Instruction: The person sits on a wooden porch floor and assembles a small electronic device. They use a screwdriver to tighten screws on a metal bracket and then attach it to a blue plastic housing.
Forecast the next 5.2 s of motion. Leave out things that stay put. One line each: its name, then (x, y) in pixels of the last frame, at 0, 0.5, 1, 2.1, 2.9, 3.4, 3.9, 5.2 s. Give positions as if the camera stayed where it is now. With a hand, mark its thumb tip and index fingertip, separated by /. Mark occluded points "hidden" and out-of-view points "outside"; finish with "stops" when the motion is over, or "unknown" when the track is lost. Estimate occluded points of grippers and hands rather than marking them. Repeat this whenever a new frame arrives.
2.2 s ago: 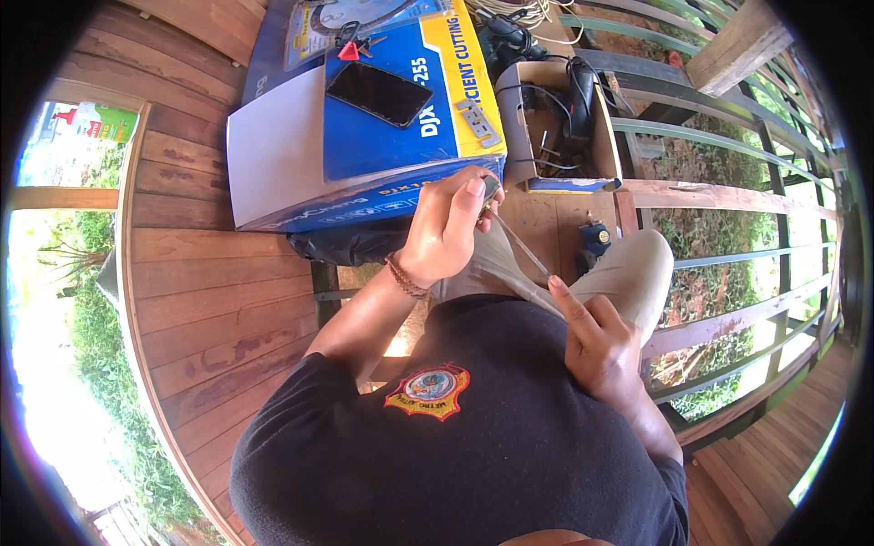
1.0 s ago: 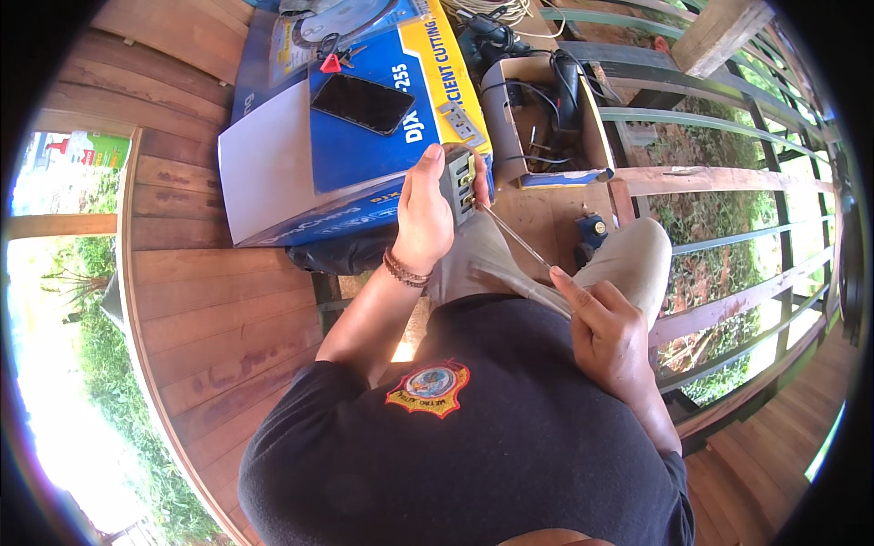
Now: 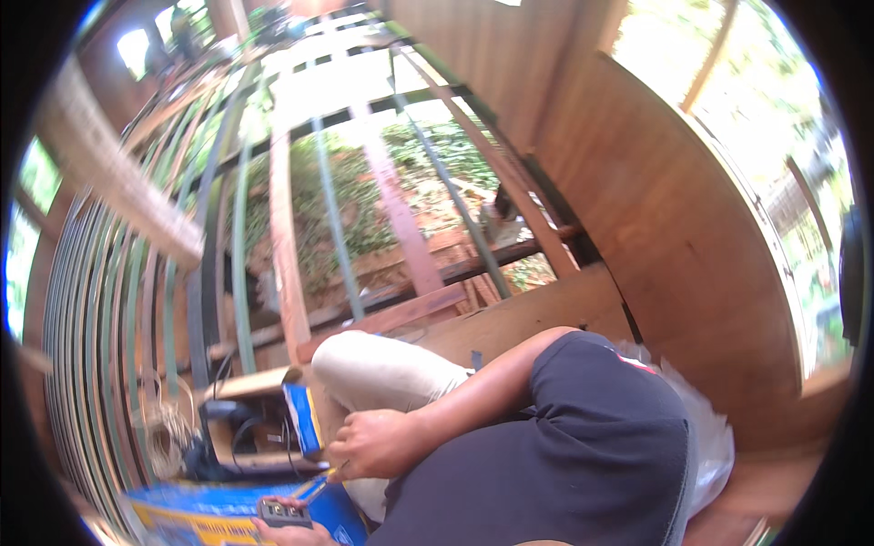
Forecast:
yellow-handled screwdriver: (320, 482) (329, 459) (342, 441) (334, 421) (339, 439) (339, 462) (337, 479) (363, 487)
black plastic socket housing: (284, 517) (288, 473) (290, 470) (297, 466) (293, 472) (291, 487) (264, 517) (307, 536)
gray socket plate with brass contacts: (284, 509) (294, 468) (295, 462) (303, 458) (297, 463) (295, 481) (267, 521) hidden
left hand: (246, 517)/(258, 496) (252, 465)/(281, 454) (254, 462)/(288, 454) (263, 453)/(294, 444) (251, 462)/(290, 449) (255, 477)/(282, 466) (243, 531)/(266, 488) outside/(309, 515)
right hand: (362, 471)/(338, 478) (380, 440)/(371, 431) (373, 434)/(362, 428) (359, 414)/(366, 401) (359, 435)/(361, 418) (366, 450)/(371, 442) (386, 464)/(354, 469) (388, 465)/(375, 467)

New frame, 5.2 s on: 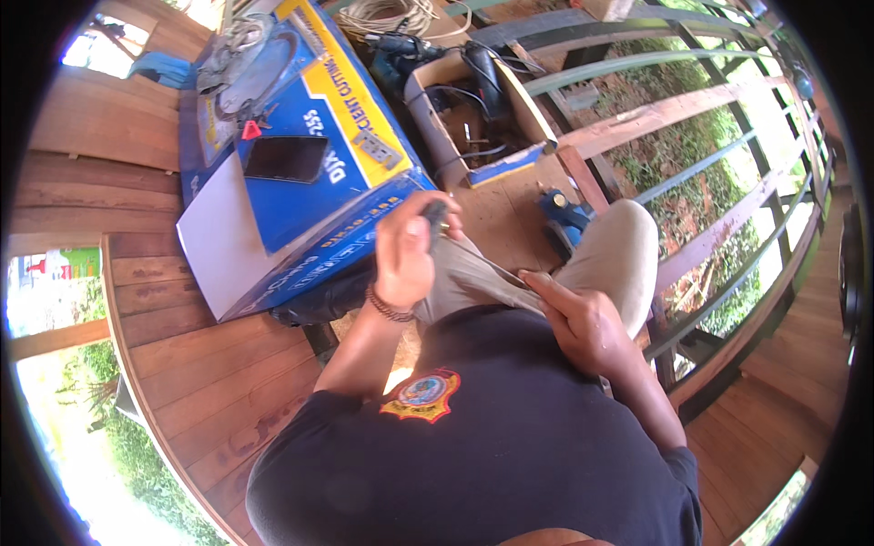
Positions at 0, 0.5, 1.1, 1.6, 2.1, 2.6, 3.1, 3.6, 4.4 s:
yellow-handled screwdriver: (505, 272) (491, 280) (446, 290) (484, 138) (504, 50) (380, 149) (443, 121) (486, 155) (491, 237)
black plastic socket housing: (433, 218) (470, 294) (438, 302) (372, 159) (355, 181) (331, 183) (365, 185) (349, 171) (349, 171)
gray socket plate with brass contacts: hidden (496, 297) (448, 300) (348, 98) (321, 99) stops
gray slotted socket plate: (376, 149) (376, 149) (376, 149) (376, 149) (376, 149) (381, 148) (407, 139) (425, 173) (464, 232)
left hand: (410, 218)/(451, 209) (446, 236)/(505, 265) (414, 250)/(467, 257) (355, 155)/(381, 151) (324, 174)/(376, 177) (356, 172)/(331, 163) (386, 189)/(360, 151) (428, 204)/(427, 192) (486, 247)/(490, 251)
right hand: (550, 304)/(536, 284) (503, 331)/(501, 256) (473, 323)/(447, 270) (357, 118)/(348, 81) (485, 77)/(492, 86) (388, 188)/(403, 155) (429, 155)/(432, 153) (491, 189)/(471, 182) (513, 100)/(507, 99)

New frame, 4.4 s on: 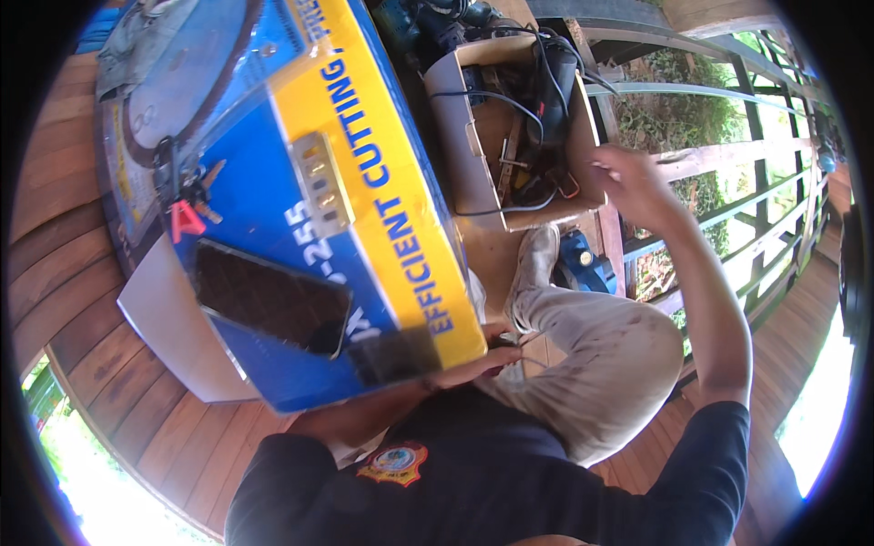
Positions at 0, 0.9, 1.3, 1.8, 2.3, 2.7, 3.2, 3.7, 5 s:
yellow-handled screwdriver: (523, 341) (506, 316) (506, 315) (505, 313) (505, 312) (504, 314) (505, 312) (503, 311) (502, 288)
gray slotted socket plate: (503, 352) (507, 337) (507, 331) (506, 326) (506, 327) (504, 327) (506, 326) (506, 326) (528, 278)
silver hex key: (509, 158) (509, 158) (509, 158) (495, 163) (498, 128) (478, 110) stops
left hand: (518, 357)/(518, 355) (507, 331)/(504, 336) (506, 329)/(504, 332) (509, 322)/(504, 329) (504, 323)/(501, 329) (504, 326)/(502, 330) (502, 325)/(501, 329) (505, 323)/(502, 329) (511, 274)/(516, 279)
right hand: (598, 170)/(588, 161) (504, 133)/(498, 133) (510, 148)/(509, 149) (511, 148)/(511, 148) (518, 127)/(513, 120) (506, 154)/(508, 157) (492, 155)/(495, 158) (490, 143)/(495, 142) (570, 240)/(569, 240)

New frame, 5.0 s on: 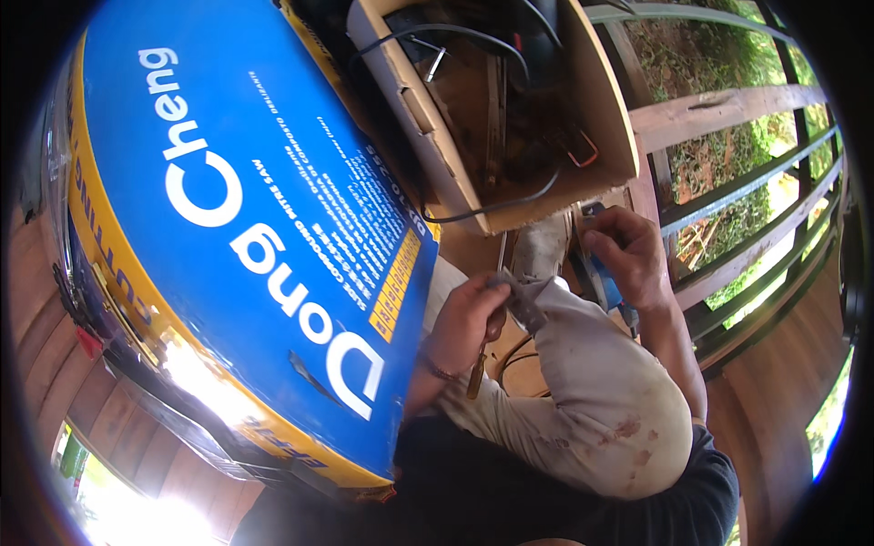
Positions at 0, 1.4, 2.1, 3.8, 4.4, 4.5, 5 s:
yellow-handled screwdriver: (492, 307) (533, 285) (543, 292) (520, 276) (502, 304) (503, 290) (510, 296)
gray slotted socket plate: (520, 303) (576, 234) (577, 221) (563, 242) (554, 264) stops
brass contact strip: hidden (624, 211) (589, 240) (568, 257) (566, 270) stops
left hand: (503, 288)/(512, 292) (554, 241)/(549, 242) (571, 248)/(563, 232) (548, 260)/(544, 249) (546, 291)/(543, 281) (541, 288)/(538, 276) (544, 296)/(543, 278)
right hand: (586, 236)/(586, 233) (617, 219)/(622, 210) (596, 264)/(605, 246) (588, 265)/(585, 260) (581, 259)/(580, 259) (578, 256)/(579, 259) (572, 260)/(576, 253)

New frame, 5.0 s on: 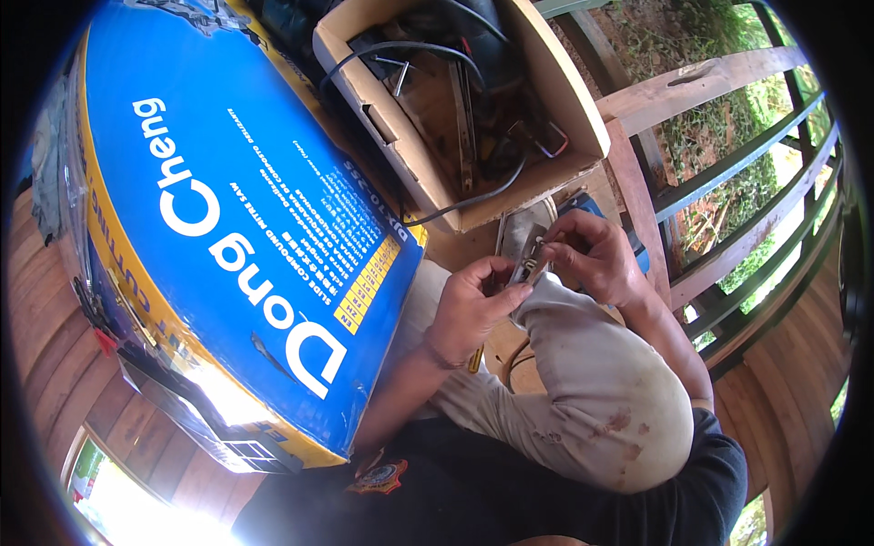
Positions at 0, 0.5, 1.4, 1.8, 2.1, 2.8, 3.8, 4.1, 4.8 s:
yellow-handled screwdriver: (489, 293) (489, 289) (490, 278) (490, 272) (484, 267) (484, 264) (490, 262) stops
gray slotted socket plate: (529, 258) (527, 255) (522, 243) (520, 239) (515, 234) (514, 229) (523, 227) (526, 232) (518, 240)
brass contact strip: (537, 265) (537, 256) (534, 246) (532, 244) (530, 238) (527, 233) (533, 237) (532, 239) (524, 244)
left hand: (523, 291)/(521, 273) (524, 284)/(520, 269) (523, 274)/(518, 258) (517, 265)/(513, 258) (512, 255)/(508, 249) (509, 252)/(505, 248) (525, 250)/(513, 249) (528, 255)/(513, 252) (521, 260)/(509, 258)
right hand: (546, 251)/(551, 245) (542, 233)/(549, 222) (537, 236)/(536, 248) (539, 240)/(536, 248) (577, 240)/(556, 227) (559, 231)/(558, 223) (551, 232)/(548, 219) (555, 247)/(553, 229) (545, 256)/(545, 235)

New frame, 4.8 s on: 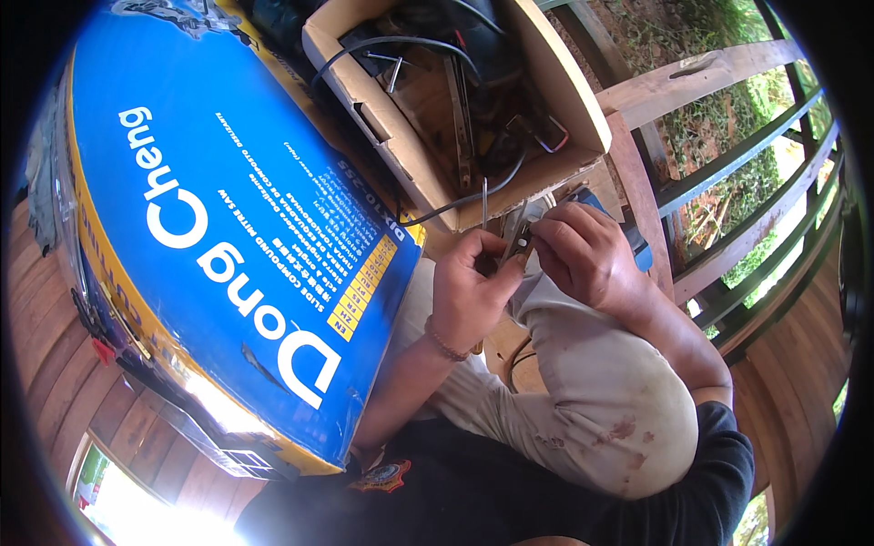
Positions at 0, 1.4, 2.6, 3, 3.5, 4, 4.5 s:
yellow-handled screwdriver: (483, 257) (481, 260) (479, 248) (478, 248) (482, 238) (475, 238) (479, 232)

